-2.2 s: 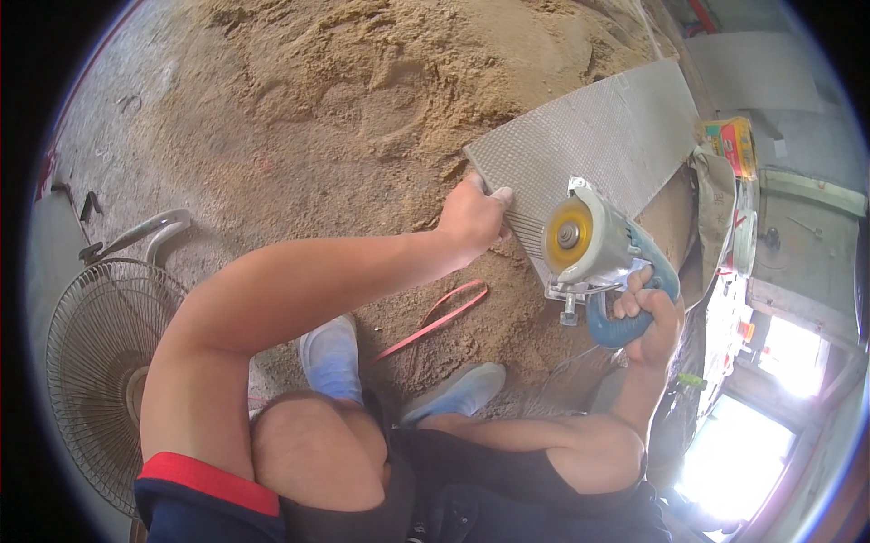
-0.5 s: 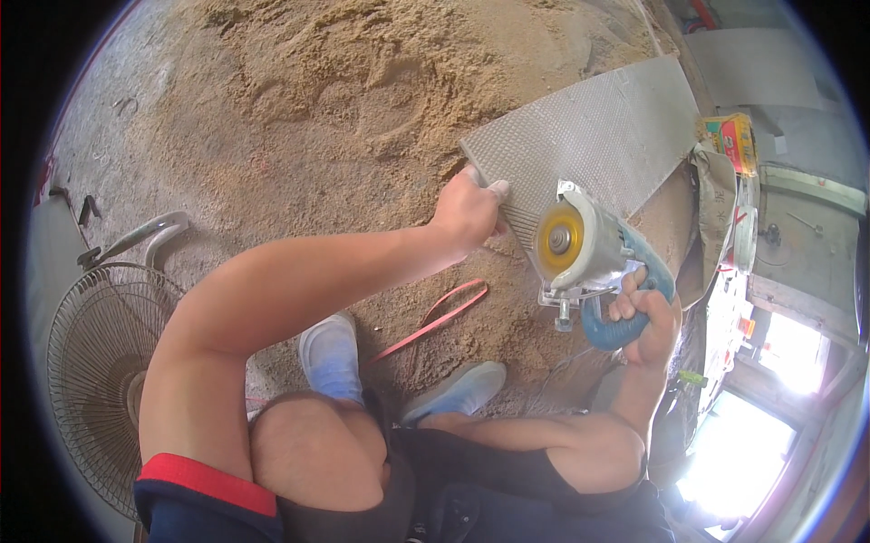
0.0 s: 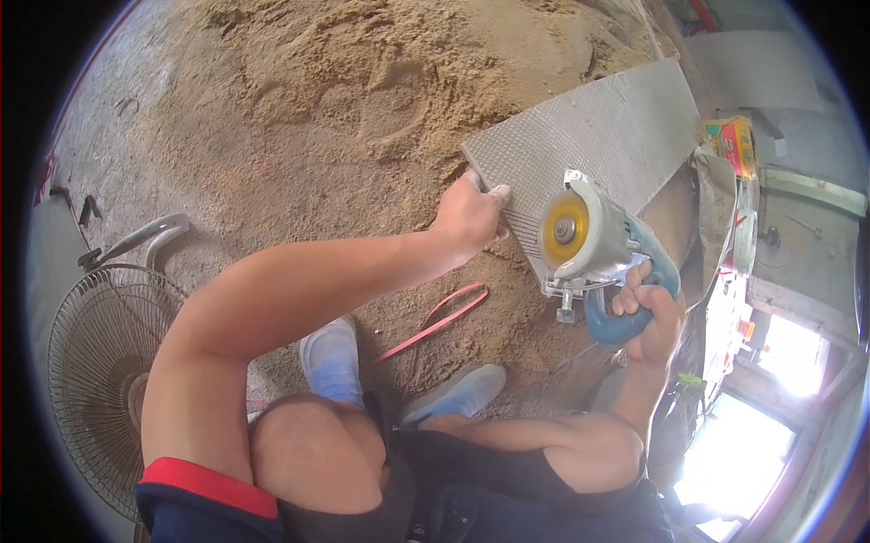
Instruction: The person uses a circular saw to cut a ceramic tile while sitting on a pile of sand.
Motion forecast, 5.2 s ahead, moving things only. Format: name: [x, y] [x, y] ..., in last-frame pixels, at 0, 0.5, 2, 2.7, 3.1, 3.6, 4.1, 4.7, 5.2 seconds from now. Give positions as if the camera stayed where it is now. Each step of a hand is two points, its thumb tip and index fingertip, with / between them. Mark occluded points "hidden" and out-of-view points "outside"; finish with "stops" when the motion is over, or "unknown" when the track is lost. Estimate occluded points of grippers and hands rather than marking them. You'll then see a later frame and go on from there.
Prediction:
left hand: [506, 186]/[507, 197] [507, 187]/[507, 198] [504, 187]/[507, 194] [506, 182]/[507, 183] [505, 184]/[505, 187] [502, 182]/[501, 183] [506, 172]/[505, 174] stops

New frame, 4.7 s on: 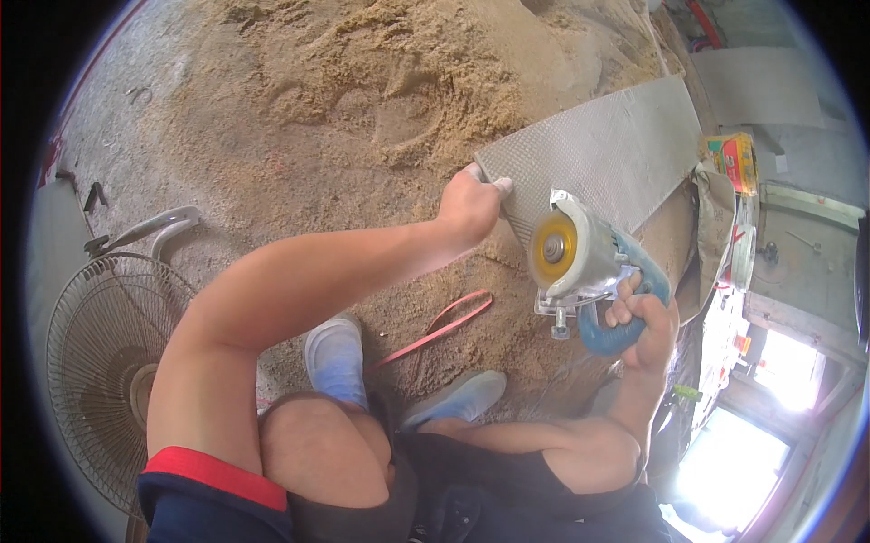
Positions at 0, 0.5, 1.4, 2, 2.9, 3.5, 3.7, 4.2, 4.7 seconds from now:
circular saw with blue handle and yellow blade: [593, 266] [598, 260] [599, 258] [593, 263] [605, 266] [613, 268] [644, 289] [642, 337] [653, 340]
left hand: [510, 181]/[510, 184] [511, 183]/[510, 185] [511, 182]/[512, 185] [513, 183]/[511, 186] [515, 186]/[510, 184] [511, 184]/[508, 186] [484, 154]/[468, 162] [501, 132]/[482, 105] [573, 285]/[538, 258]

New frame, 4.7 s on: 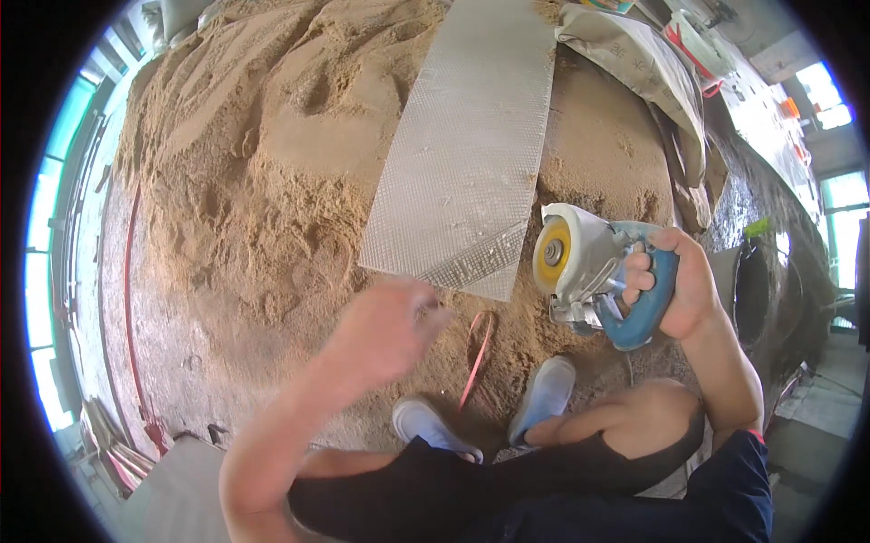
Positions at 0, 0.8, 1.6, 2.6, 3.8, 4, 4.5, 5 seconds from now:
circular saw with blue handle and yellow blade: [598, 270] [542, 286] [528, 280] [549, 271] [551, 280] [579, 273] [629, 234] [624, 234]
large grey ceramic tile: [472, 147] [472, 147] [472, 147] [472, 147] [472, 147] [472, 147] [465, 143] [449, 138]
left hand: [448, 313]/[424, 308] [509, 342]/[537, 361] [506, 324]/[522, 346] [523, 340]/[461, 292] [522, 349]/[463, 291] [513, 328]/[467, 288] [448, 281]/[446, 277] [439, 267]/[421, 252]
right hand: [660, 232]/[648, 244] [582, 338]/[576, 312] [560, 328]/[557, 300] [580, 313]/[583, 290] [577, 319]/[580, 299] [619, 309]/[616, 285] [676, 265]/[670, 243] [664, 258]/[655, 236]

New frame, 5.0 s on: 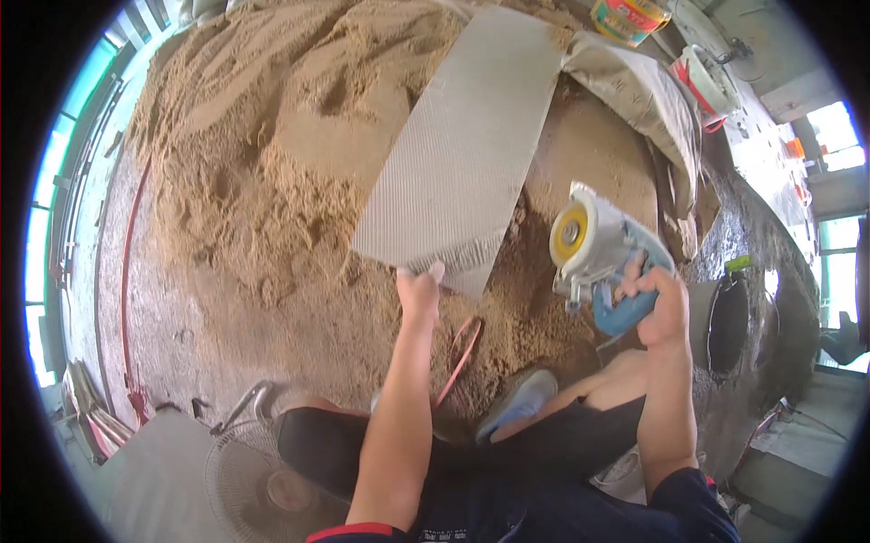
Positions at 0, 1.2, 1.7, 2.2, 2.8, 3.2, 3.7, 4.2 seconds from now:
circular saw with blue handle and yellow blade: [606, 255] [716, 230] [678, 251] [604, 257] [516, 261] [511, 267] [525, 265] [524, 274]
large grey ceramic tile: [459, 149] [485, 136] [476, 142] [475, 159] [459, 178] stops
left hand: [436, 268]/[421, 252] [449, 262]/[424, 255] [445, 263]/[426, 253] [474, 295]/[441, 288] [482, 298]/[463, 291] [476, 294]/[473, 289] stops
right hand: [641, 281]/[635, 260] [656, 263]/[654, 254] [657, 267]/[654, 251] [621, 269]/[616, 260] [579, 269]/[575, 264] [570, 269]/[567, 269] [580, 265]/[578, 263] [583, 265]/[582, 264]

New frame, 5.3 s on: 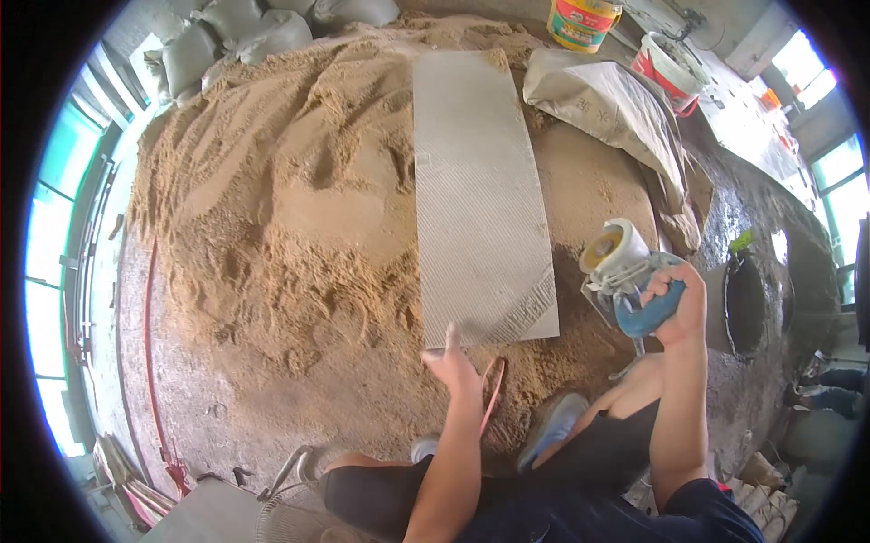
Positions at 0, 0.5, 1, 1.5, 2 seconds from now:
circular saw with blue handle and yellow blade: [629, 276] [739, 328] [670, 429] [723, 373] [723, 373]
large grey ceramic tile: [481, 194] [470, 212] [462, 204] [454, 218] [455, 234]
left hand: [460, 323]/[445, 331] [431, 263]/[419, 274] [423, 269]/[405, 273] [423, 309]/[411, 312] [430, 331]/[416, 336]
right hand: [672, 264]/[671, 268] [746, 331]/[739, 336] [682, 428]/[674, 420] [655, 389]/[656, 385] [518, 314]/[514, 325]

